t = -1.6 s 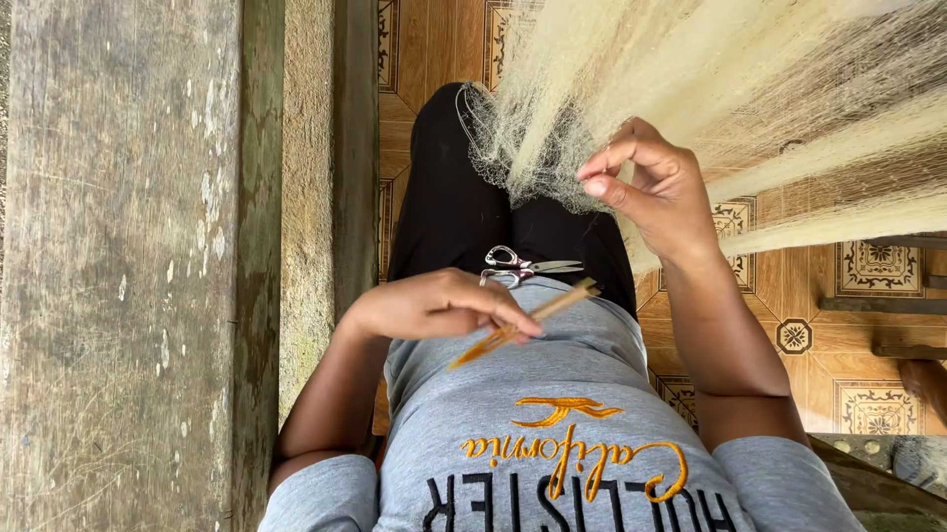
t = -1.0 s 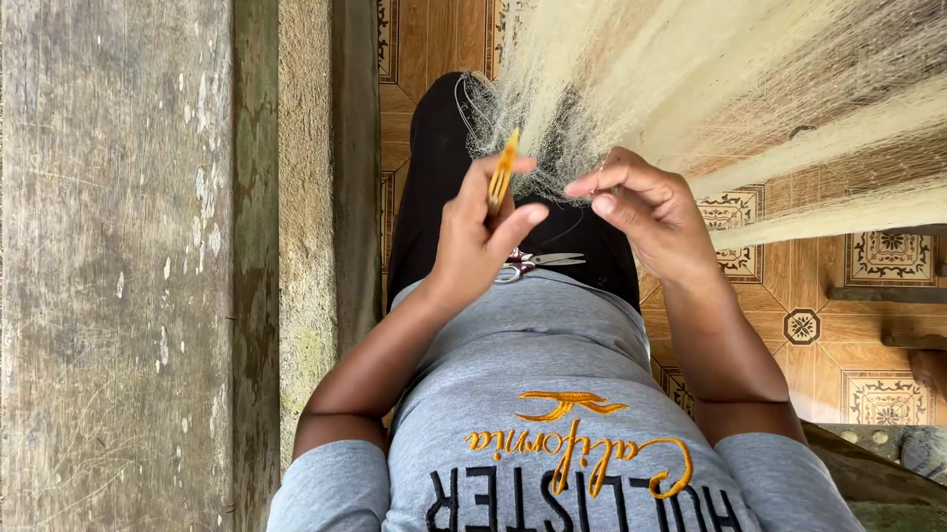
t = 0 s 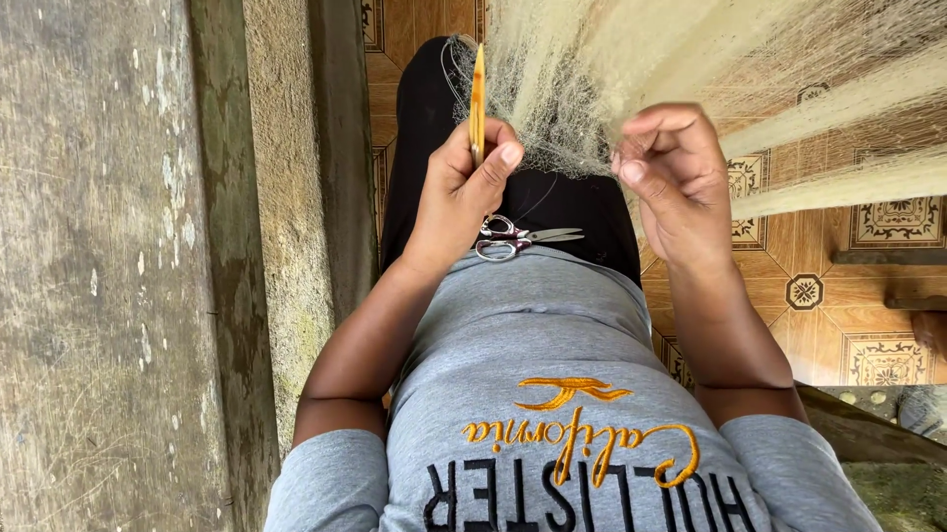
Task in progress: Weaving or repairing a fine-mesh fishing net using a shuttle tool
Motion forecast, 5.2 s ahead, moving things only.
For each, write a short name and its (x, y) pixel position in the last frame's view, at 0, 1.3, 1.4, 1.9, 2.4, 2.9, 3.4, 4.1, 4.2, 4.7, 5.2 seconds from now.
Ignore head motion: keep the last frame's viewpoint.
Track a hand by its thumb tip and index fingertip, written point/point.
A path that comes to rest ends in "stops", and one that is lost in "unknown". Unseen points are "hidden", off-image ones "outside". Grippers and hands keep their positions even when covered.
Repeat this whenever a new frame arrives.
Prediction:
orange netting shuttle: (478, 118) (458, 136) (462, 138) (484, 149) (475, 169) (507, 278) (487, 289) (546, 227) (538, 221) (552, 222) (541, 210)
pale fine-mesh fishing net: (595, 71) (582, 69) (584, 68) (597, 72) (606, 69) (603, 74) (610, 74) (628, 81) (627, 84) (607, 80) (616, 67)
left hand: (516, 144)/(516, 148) (488, 150)/(489, 159) (490, 152)/(491, 161) (511, 163)/(508, 171) (519, 202)/(493, 163) (534, 298)/(533, 284) (513, 291)/(527, 285) (511, 242)/(535, 213) (506, 231)/(532, 211) (570, 207)/(564, 194) (516, 216)/(522, 205)
right hand: (623, 163)/(633, 120) (598, 173)/(572, 167) (592, 177)/(567, 154) (578, 203)/(576, 182) (607, 210)/(608, 195) (606, 208)/(609, 195) (598, 209)/(594, 193) (595, 203)/(588, 186) (594, 206)/(586, 189) (575, 216)/(560, 186) (576, 213)/(563, 182)

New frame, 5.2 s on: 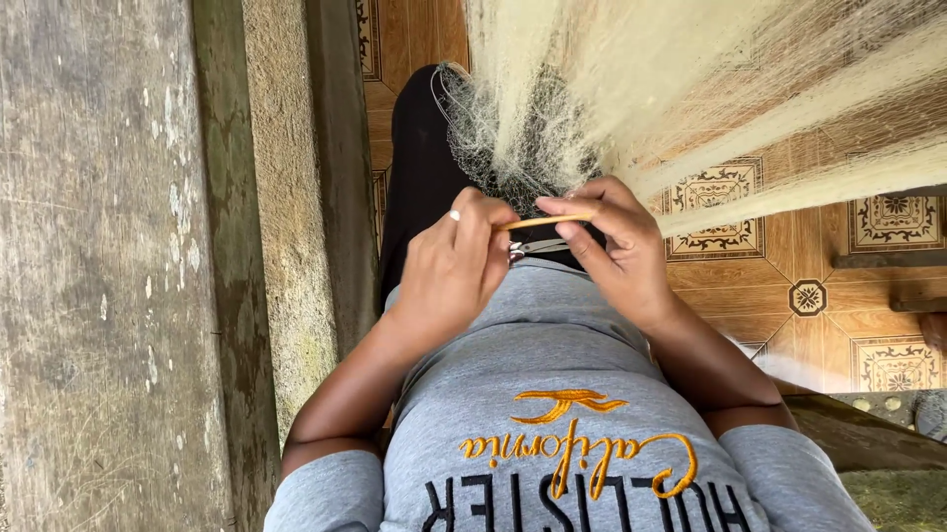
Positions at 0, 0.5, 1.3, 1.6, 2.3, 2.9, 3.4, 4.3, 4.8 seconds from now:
orange netting shuttle: (527, 223) (501, 208) (571, 241) (560, 240) (610, 444) (538, 290) (619, 369) (610, 310) (588, 291)
pale fine-mesh fishing net: (589, 89) (583, 88) (581, 86) (577, 86) (575, 88) (571, 90) (574, 87) (564, 86) (566, 86)
left hand: (503, 230)/(509, 219) (462, 214)/(485, 205) (524, 233)/(563, 224) (546, 234)/(568, 237) (606, 392)/(633, 409) (565, 314)/(546, 228) (613, 375)/(623, 342) (604, 277)/(613, 269) (582, 273)/(581, 265)
right hand: (561, 225)/(548, 196) (563, 219)/(550, 206) (554, 236)/(550, 232) (556, 246)/(552, 242) (569, 220)/(559, 194) (585, 207)/(576, 181) (598, 204)/(590, 181) (602, 219)/(581, 193) (609, 203)/(597, 176)

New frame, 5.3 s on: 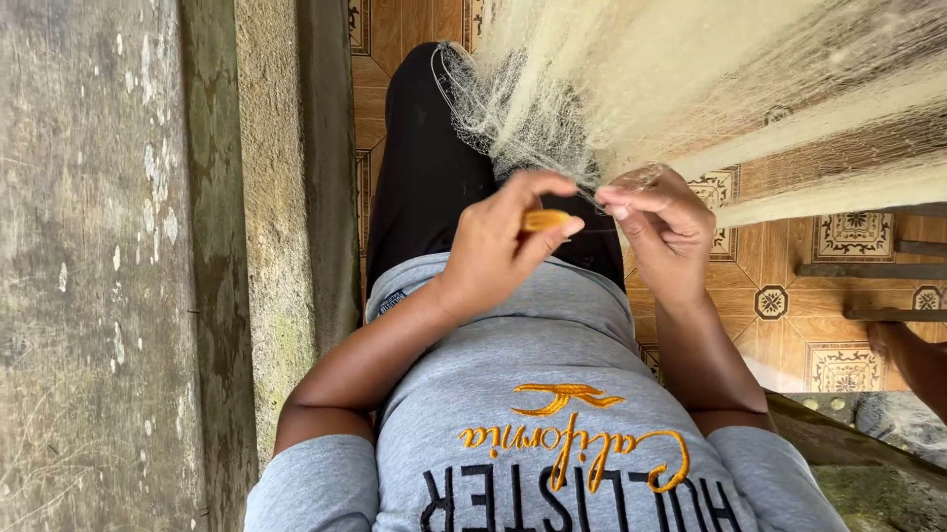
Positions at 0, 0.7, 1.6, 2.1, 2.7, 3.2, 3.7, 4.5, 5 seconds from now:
orange netting shuttle: (539, 222) (492, 164) (508, 170) (509, 165) (546, 226) (547, 239) (589, 276) (529, 201) (481, 152)
pale fine-mesh fishing net: (599, 77) (583, 78) (596, 78) (599, 81) (599, 79) (600, 80) (590, 77) (593, 69) (574, 71)
left hand: (580, 224)/(575, 181) (539, 165)/(533, 167) (554, 174)/(549, 176) (552, 170)/(547, 169) (593, 231)/(587, 189) (577, 216)/(580, 206) (600, 234)/(611, 226) (573, 211)/(561, 169) (531, 170)/(534, 169)
right hand: (613, 202)/(607, 193) (604, 182)/(613, 163) (614, 173)/(586, 150) (608, 187)/(576, 161) (608, 205)/(587, 172) (603, 210)/(585, 169) (617, 206)/(601, 183) (603, 197)/(608, 188) (587, 179)/(582, 164)

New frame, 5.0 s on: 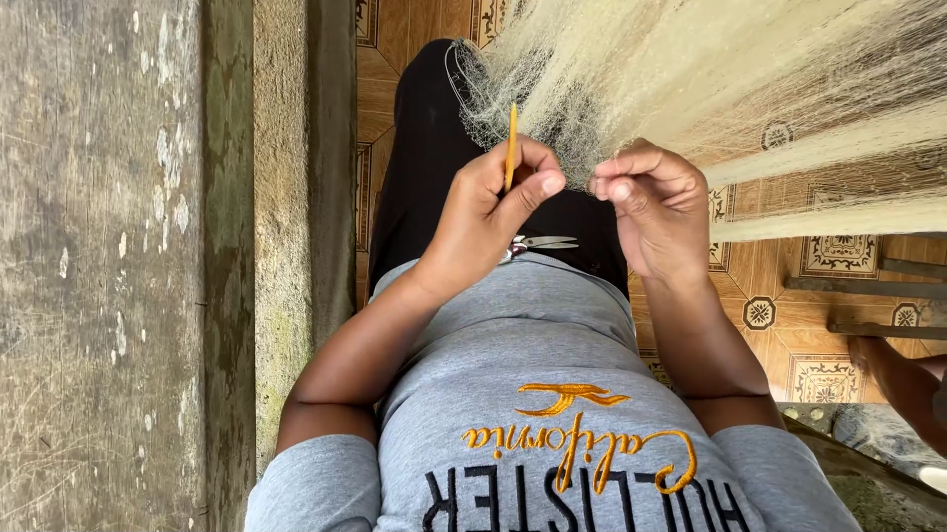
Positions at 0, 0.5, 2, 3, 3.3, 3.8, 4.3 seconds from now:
orange netting shuttle: (511, 154) (508, 150) (439, 125) (432, 162) (422, 147) (485, 173) (460, 175)
left hand: (561, 175)/(563, 174) (558, 167)/(557, 170) (496, 137)/(487, 152) (491, 173)/(486, 187) (478, 148)/(474, 163) (536, 175)/(530, 184) (515, 176)/(510, 183)
right hand: (609, 185)/(604, 170) (633, 190)/(620, 185) (703, 84)/(692, 94) (521, 173)/(511, 130) (670, 118)/(678, 123) (562, 201)/(565, 150) (655, 174)/(636, 186)

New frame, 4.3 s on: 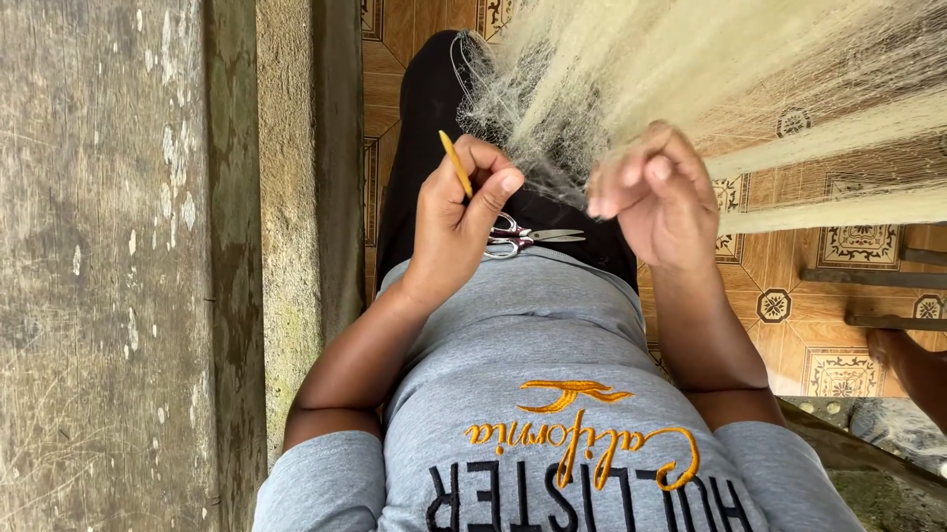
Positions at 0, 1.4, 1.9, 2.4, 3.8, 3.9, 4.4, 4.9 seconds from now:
orange netting shuttle: (459, 170) (437, 135) (446, 122) (445, 141) (431, 100) (427, 98) (414, 115) (420, 123)
pale fine-mesh fishing net: (607, 74) (608, 76) (623, 61) (646, 42) (615, 60) (615, 64) (624, 59) (624, 57)
left hand: (515, 169)/(509, 177) (490, 135)/(484, 148) (498, 125)/(490, 140) (501, 139)/(498, 154) (486, 118)/(488, 136) (481, 113)/(484, 131) (470, 127)/(472, 144) (480, 134)/(480, 149)
right hand: (658, 166)/(640, 178) (698, 121)/(724, 103) (609, 133)/(631, 130) (659, 182)/(657, 174) (638, 128)/(675, 117) (648, 125)/(663, 122) (616, 135)/(593, 137) (606, 150)/(570, 112)

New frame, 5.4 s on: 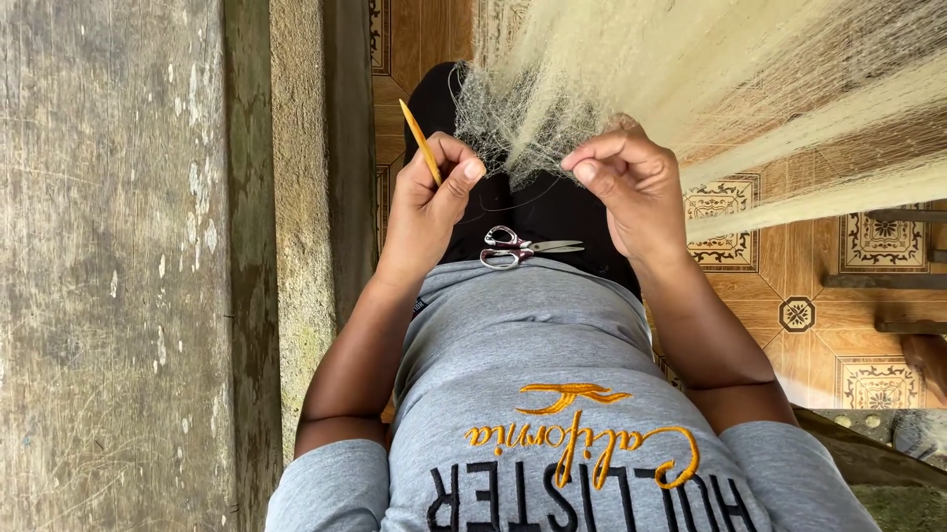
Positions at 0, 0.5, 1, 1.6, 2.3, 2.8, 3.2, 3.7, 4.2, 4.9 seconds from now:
orange netting shuttle: (425, 149) (430, 144) (445, 136) (453, 172) (430, 146) (461, 152) (460, 143) (460, 148) (502, 213) (499, 240)
pale fine-mesh fishing net: (598, 77) (593, 70) (607, 60) (602, 64) (586, 70) (605, 62) (613, 50) (611, 57) (599, 71) (610, 73)
left hand: (480, 160)/(479, 172) (479, 154)/(480, 169) (489, 149)/(490, 159) (492, 191)/(493, 207) (472, 157)/(474, 175) (498, 167)/(499, 184) (502, 154)/(507, 170) (510, 152)/(498, 132) (556, 214)/(528, 187) (554, 231)/(552, 228)
right hand: (573, 162)/(573, 153) (587, 171)/(581, 173) (573, 164)/(555, 153) (568, 159)/(549, 104) (565, 163)/(559, 109) (562, 177)/(558, 165) (585, 158)/(580, 151) (585, 159)/(579, 158) (569, 172)/(562, 166) (587, 169)/(578, 165)

